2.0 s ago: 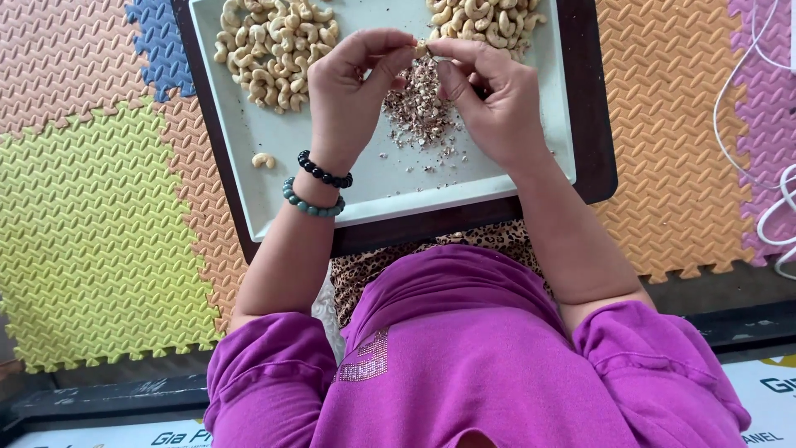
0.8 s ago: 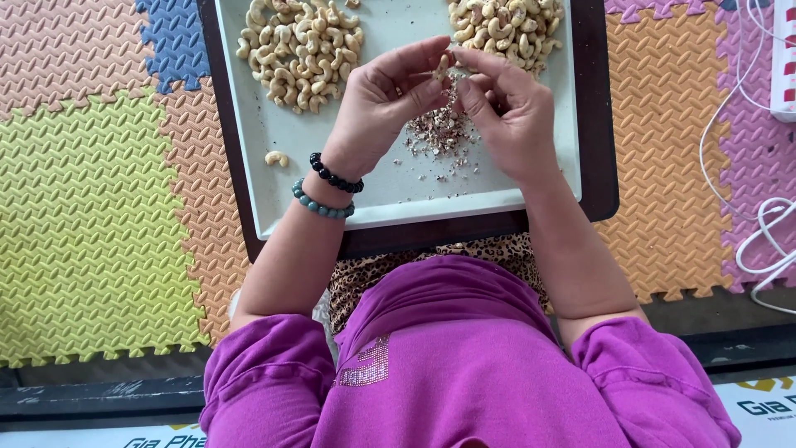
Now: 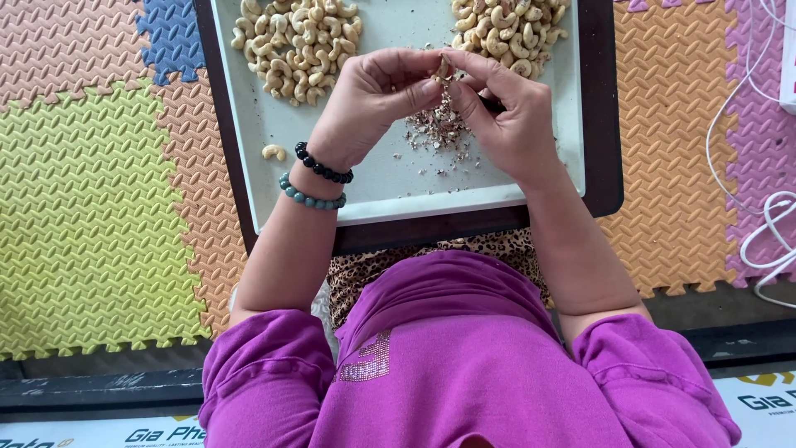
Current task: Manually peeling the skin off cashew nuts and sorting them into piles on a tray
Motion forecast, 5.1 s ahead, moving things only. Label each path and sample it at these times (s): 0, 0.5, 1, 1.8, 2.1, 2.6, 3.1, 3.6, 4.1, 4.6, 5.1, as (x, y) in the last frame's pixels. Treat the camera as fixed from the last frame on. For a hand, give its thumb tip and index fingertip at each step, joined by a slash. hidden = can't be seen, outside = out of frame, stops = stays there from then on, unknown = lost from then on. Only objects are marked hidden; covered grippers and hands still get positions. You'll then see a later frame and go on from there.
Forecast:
left hand: (433, 89)/(440, 60) (424, 66)/(437, 54) (421, 64)/(437, 60) (426, 74)/(438, 62) (425, 72)/(434, 60) (426, 82)/(440, 65) (427, 67)/(437, 46) (437, 87)/(437, 41) (441, 94)/(439, 51) stops
right hand: (447, 94)/(449, 54) (451, 85)/(448, 57) (444, 89)/(438, 68) (457, 81)/(448, 60) (445, 91)/(440, 67) (453, 82)/(447, 62) (454, 87)/(447, 65) (446, 88)/(456, 51) (445, 86)/(452, 55) (454, 85)/(452, 58) (448, 90)/(453, 57)

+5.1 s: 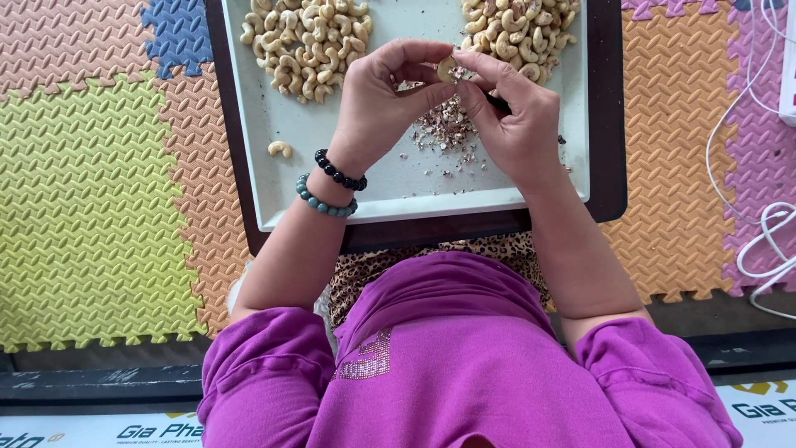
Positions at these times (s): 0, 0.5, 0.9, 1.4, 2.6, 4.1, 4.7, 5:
cashew nut: (445, 70) (451, 68) (445, 56) (446, 53) (455, 75) (443, 75) stops
left hand: (452, 94)/(447, 50) (455, 95)/(450, 47) (435, 64)/(443, 44) (432, 68)/(446, 31) (443, 88)/(455, 55) (446, 90)/(442, 68) (447, 88)/(436, 71) (446, 91)/(434, 74)

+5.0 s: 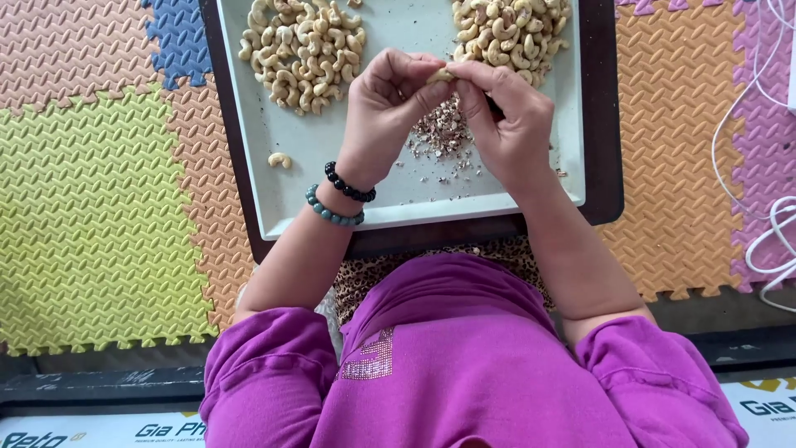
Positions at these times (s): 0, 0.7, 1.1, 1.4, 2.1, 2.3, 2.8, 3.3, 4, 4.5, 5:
cashew nut: (440, 76) (443, 56) (436, 67) (439, 67) (437, 69) hidden hidden hidden hidden hidden hidden
small black peeling knife: (495, 107) (497, 92) (496, 100) (497, 106) (494, 105) (502, 106) (515, 103) (517, 99) (505, 93) (497, 99) (496, 101)
left hand: (442, 96)/(429, 80) (444, 90)/(429, 75) (429, 82)/(420, 71) (434, 84)/(419, 73) (437, 82)/(427, 64) (351, 26)/(349, 20) (453, 27)/outside (461, 41)/(485, 9) (442, 73)/(453, 48) (437, 79)/(447, 50) (439, 82)/(443, 53)
right hand: (457, 89)/(453, 69) (455, 81)/(451, 62) (458, 88)/(456, 61) (451, 85)/(451, 66) (452, 88)/(453, 61) (465, 82)/(463, 62) (477, 75)/(481, 54) (480, 71)/(483, 50) (467, 76)/(470, 46) (458, 80)/(458, 51) (455, 84)/(455, 58)

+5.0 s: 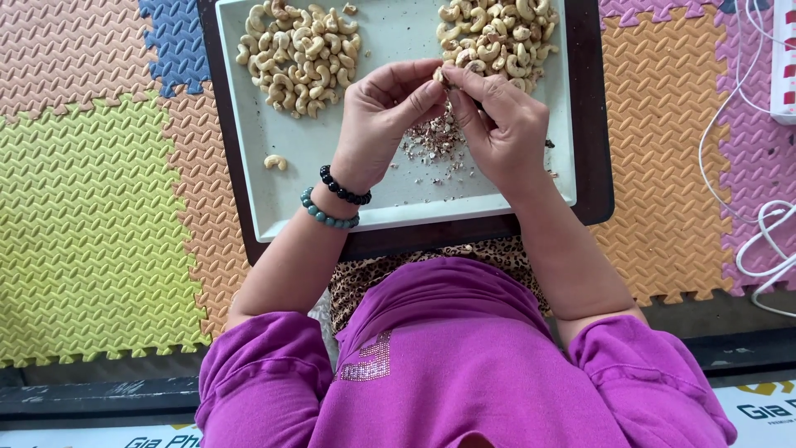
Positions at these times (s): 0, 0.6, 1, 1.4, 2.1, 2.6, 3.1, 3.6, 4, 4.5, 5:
left hand: (433, 90)/(437, 63) (439, 100)/(443, 66) (433, 91)/(446, 67) (430, 86)/(441, 65) (427, 85)/(440, 66) (436, 92)/(442, 67) (435, 94)/(440, 68) (438, 91)/(442, 65) (435, 91)/(440, 66) (437, 94)/(441, 79) (438, 96)/(438, 72)

